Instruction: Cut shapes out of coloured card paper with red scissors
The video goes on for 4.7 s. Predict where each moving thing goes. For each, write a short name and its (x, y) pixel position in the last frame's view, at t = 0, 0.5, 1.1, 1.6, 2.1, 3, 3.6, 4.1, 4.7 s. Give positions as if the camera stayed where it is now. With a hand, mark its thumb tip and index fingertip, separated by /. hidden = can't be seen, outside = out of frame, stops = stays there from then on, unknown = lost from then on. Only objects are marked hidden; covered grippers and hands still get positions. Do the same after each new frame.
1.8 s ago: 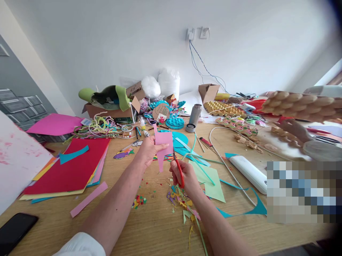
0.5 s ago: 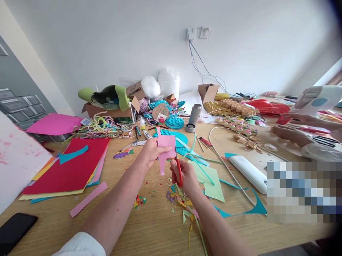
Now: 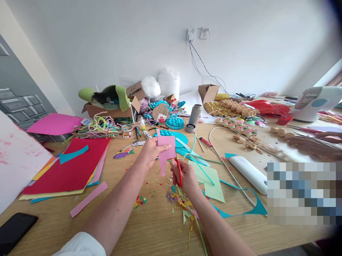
pink card piece: (166, 149) (168, 151) (168, 152) (168, 153) (169, 154) (169, 155) (171, 156) (157, 146) (156, 144)
red scissors: (178, 168) (179, 167) (179, 167) (180, 167) (180, 167) (182, 166) (183, 166) (175, 174) (178, 179)
left hand: (175, 146)/(170, 141) (177, 150)/(172, 143) (178, 150)/(173, 144) (177, 150)/(172, 145) (177, 151)/(173, 145) (178, 154)/(174, 147) (180, 156)/(176, 150) (165, 141)/(161, 139) (161, 137)/(159, 137)
right hand: (168, 160)/(171, 171) (169, 159)/(172, 170) (170, 159)/(173, 170) (170, 158)/(172, 169) (170, 160)/(173, 170) (173, 158)/(174, 169) (175, 156)/(174, 169) (162, 172)/(171, 181) (167, 180)/(178, 191)

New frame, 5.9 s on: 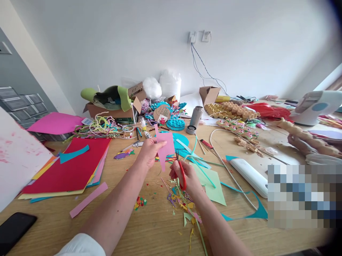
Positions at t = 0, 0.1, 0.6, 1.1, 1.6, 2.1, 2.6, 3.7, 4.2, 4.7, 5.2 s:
pink card piece: (165, 145) (165, 145) (167, 146) (169, 146) (169, 146) (169, 146) (169, 145) (171, 150) stops
left hand: (171, 143)/(168, 142) (172, 143)/(169, 141) (173, 144)/(171, 143) (175, 144)/(172, 142) (176, 144)/(173, 142) (175, 143)/(173, 141) (177, 147)/(173, 141) (178, 149)/(175, 145) (179, 151)/(177, 146) (180, 150)/(177, 145) (178, 148)/(176, 147)

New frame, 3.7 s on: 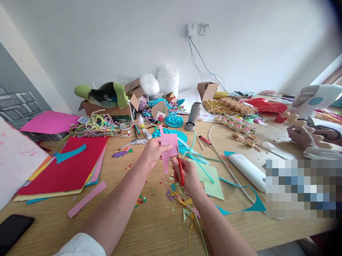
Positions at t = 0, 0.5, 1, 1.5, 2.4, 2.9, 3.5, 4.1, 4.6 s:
left hand: (177, 146)/(174, 142) (178, 148)/(175, 143) (178, 147)/(175, 142) (177, 145)/(174, 144) (178, 147)/(176, 145) (179, 148)/(176, 147) stops

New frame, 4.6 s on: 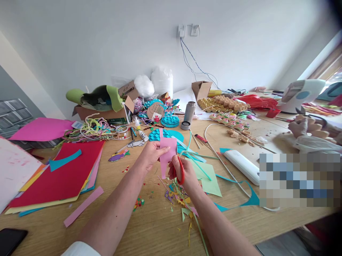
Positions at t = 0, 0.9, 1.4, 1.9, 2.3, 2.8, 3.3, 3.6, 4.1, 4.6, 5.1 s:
pink card piece: (168, 151) (168, 151) (169, 152) (170, 153) (170, 153) (170, 153) (170, 154) (170, 155) (170, 155) (168, 157) (156, 147)
left hand: (175, 148)/(173, 148) (176, 149)/(172, 151) (178, 151)/(174, 153) (178, 151)/(175, 154) (178, 152)/(175, 153) (177, 151)/(174, 152) (178, 152)/(175, 153) (178, 153)/(176, 154) (177, 153)/(175, 155) (175, 156)/(172, 157) (161, 143)/(159, 144)
right hand: (171, 156)/(167, 165) (168, 157)/(169, 167) (169, 157)/(170, 166) (171, 156)/(171, 166) (172, 155)/(171, 166) (172, 155)/(173, 167) (172, 154)/(171, 167) (172, 154)/(173, 167) (172, 154)/(172, 167) (170, 155)/(172, 169) (168, 155)/(166, 173)

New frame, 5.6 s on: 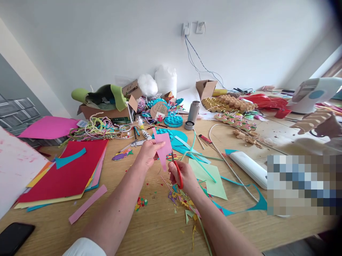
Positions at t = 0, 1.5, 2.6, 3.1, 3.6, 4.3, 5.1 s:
pink card piece: (163, 146) (165, 145) (166, 147) (167, 148) (168, 150) (170, 151) (171, 152)
left hand: (170, 143)/(167, 144) (171, 142)/(169, 142) (175, 149)/(172, 144) (176, 149)/(172, 145) (177, 151)/(173, 146) (180, 153)/(174, 149) (177, 149)/(174, 151)

